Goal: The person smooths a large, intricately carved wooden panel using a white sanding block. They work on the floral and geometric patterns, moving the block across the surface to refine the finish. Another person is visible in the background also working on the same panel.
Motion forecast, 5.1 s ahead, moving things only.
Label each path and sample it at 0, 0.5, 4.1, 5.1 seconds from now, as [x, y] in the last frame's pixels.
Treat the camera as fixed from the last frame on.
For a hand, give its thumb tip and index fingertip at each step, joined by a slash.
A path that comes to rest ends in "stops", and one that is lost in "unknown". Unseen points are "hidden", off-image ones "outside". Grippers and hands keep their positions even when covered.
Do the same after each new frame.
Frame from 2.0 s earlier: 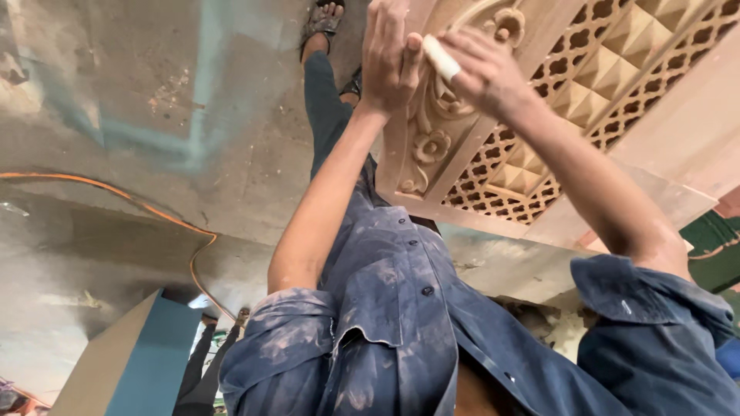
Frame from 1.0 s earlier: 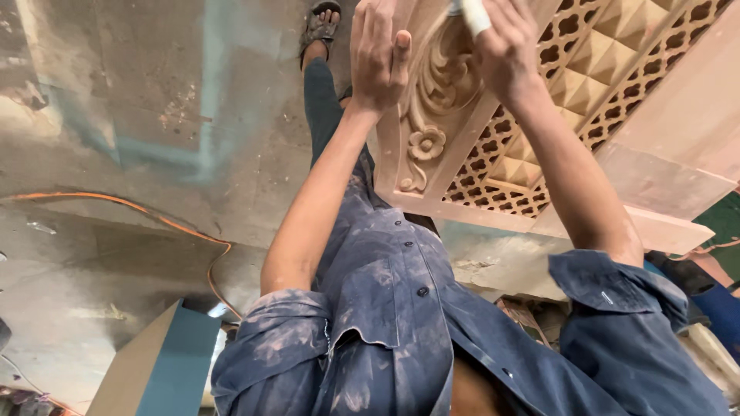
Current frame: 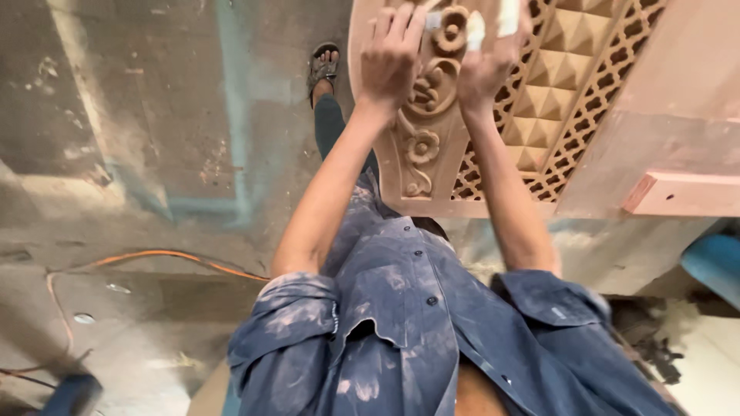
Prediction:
small dark grey sandpaper piece: [431, 21] hidden hidden outside
left hand: [413, 32]/[420, 9] [428, 22]/[431, 5] [414, 17]/outside [410, 36]/[382, 4]

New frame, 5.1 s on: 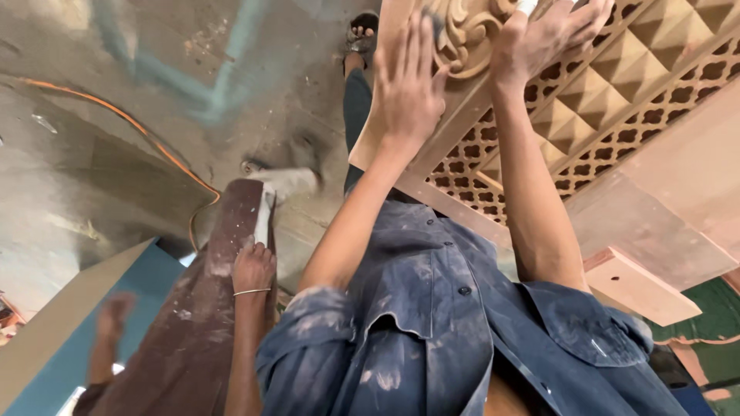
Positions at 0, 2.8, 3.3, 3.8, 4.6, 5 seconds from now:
small dark grey sandpaper piece: [434, 23] [457, 52] [454, 48] [460, 67] [476, 88] [482, 95]
left hand: [443, 76]/[423, 35] [463, 83]/[466, 39] [464, 81]/[473, 38] [458, 114]/[464, 70] [463, 94]/[468, 80] [471, 97]/[478, 84]

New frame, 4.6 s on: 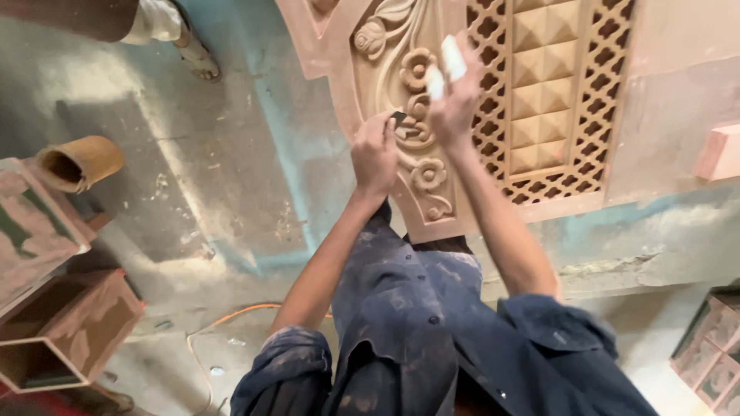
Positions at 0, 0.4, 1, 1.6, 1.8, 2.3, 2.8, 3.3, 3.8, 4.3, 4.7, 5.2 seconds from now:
small dark grey sandpaper piece: [398, 118] [401, 122] [371, 78] [385, 55] [391, 60] [387, 62] hidden hidden hidden hidden hidden [380, 66]
left hand: [390, 127]/[389, 115] [392, 128]/[393, 115] [378, 76]/[365, 64] [382, 53]/[375, 49] [384, 41]/[378, 40] [389, 47]/[383, 49] [392, 40]/[390, 23] [400, 26]/[394, 15] [364, 65]/[367, 53] [372, 74]/[378, 65] [378, 67]/[376, 62] [378, 70]/[378, 67]
right hand: [433, 74]/[446, 45] [403, 130]/[404, 106] [426, 77]/[431, 53] [409, 44]/[430, 12] [405, 48]/[424, 18] [405, 59]/[423, 35] [409, 73]/[426, 50] [409, 69]/[428, 44] [409, 67]/[430, 38] [408, 83]/[430, 54] [412, 77]/[435, 49] [416, 75]/[441, 44]

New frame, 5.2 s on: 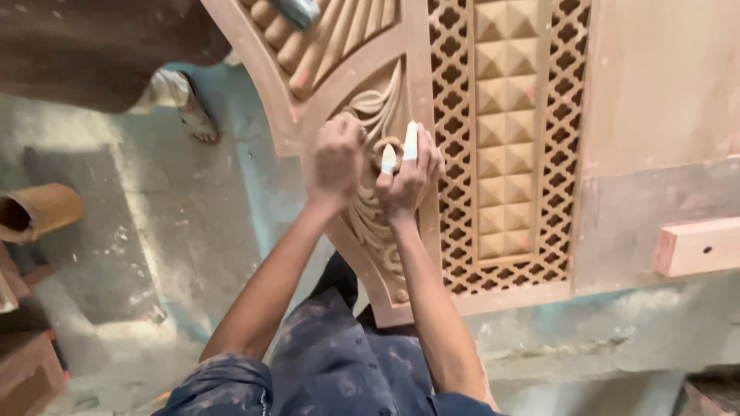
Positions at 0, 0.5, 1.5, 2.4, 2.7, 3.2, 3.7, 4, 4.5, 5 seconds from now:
small dark grey sandpaper piece: [361, 135] hidden hidden [311, 205] [332, 180] [324, 171] [326, 157] [323, 157] [320, 181] [333, 171]
left hand: [359, 139]/[359, 136] [363, 134]/[361, 132] [348, 182]/[346, 181] [312, 189]/[323, 176] [309, 179]/[318, 172] [303, 169]/[306, 162] [301, 168]/[303, 161] stops
right hand: [395, 147]/[420, 121] [398, 145]/[422, 118] [397, 139]/[419, 114] [315, 206]/[312, 175] [325, 186]/[333, 166] [327, 182]/[330, 164] [329, 186]/[330, 168] [324, 180]/[327, 163] [325, 181]/[327, 159] [335, 180]/[335, 161]

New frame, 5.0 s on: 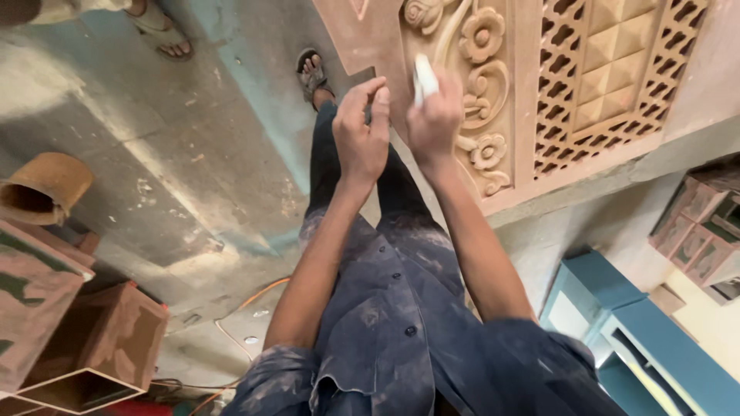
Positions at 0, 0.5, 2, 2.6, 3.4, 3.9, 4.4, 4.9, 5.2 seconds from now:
small dark grey sandpaper piece: [416, 81] [415, 20] [423, 103] [424, 121] [417, 108] [425, 88] [434, 65] [444, 41] [442, 63]
right hand: [420, 92]/[418, 65] [420, 46]/[431, 26] [413, 101]/[429, 76] [419, 118]/[421, 100] [413, 113]/[417, 91] [409, 78]/[414, 57] [403, 97]/[409, 81] [438, 89]/[443, 74] [441, 106]/[446, 88]

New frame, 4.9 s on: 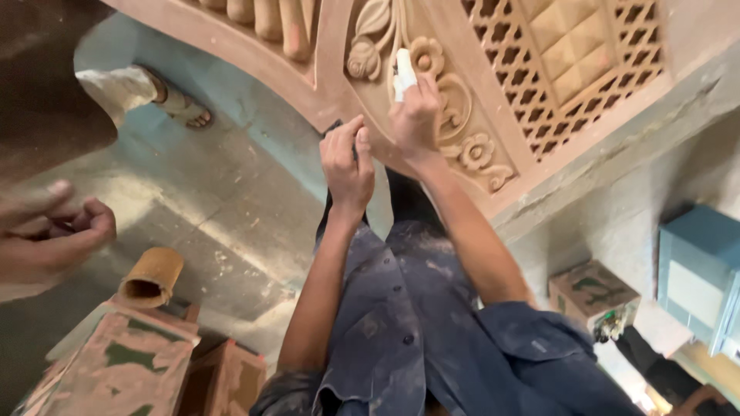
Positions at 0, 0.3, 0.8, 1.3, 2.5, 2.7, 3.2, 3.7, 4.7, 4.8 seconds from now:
small dark grey sandpaper piece: [397, 68] [402, 86] [410, 115] hidden hidden hidden [418, 32] [437, 17] hidden hidden
left hand: [363, 134]/[362, 123] [365, 137]/[363, 126] [387, 135]/[387, 108] [393, 131]/[388, 108] [391, 100]/[386, 76] [397, 89]/[392, 66] [394, 88]/[389, 63] [396, 98]/[391, 74] [394, 108]/[383, 84] [398, 105]/[383, 79]
right hand: [406, 109]/[405, 95] [414, 122]/[412, 105] [412, 125]/[410, 101] [429, 88]/[435, 69] [423, 47]/[419, 36] [427, 39]/[431, 26] [441, 59]/[432, 28] [438, 57]/[437, 43] [401, 23]/[393, 14] [396, 43]/[385, 28]

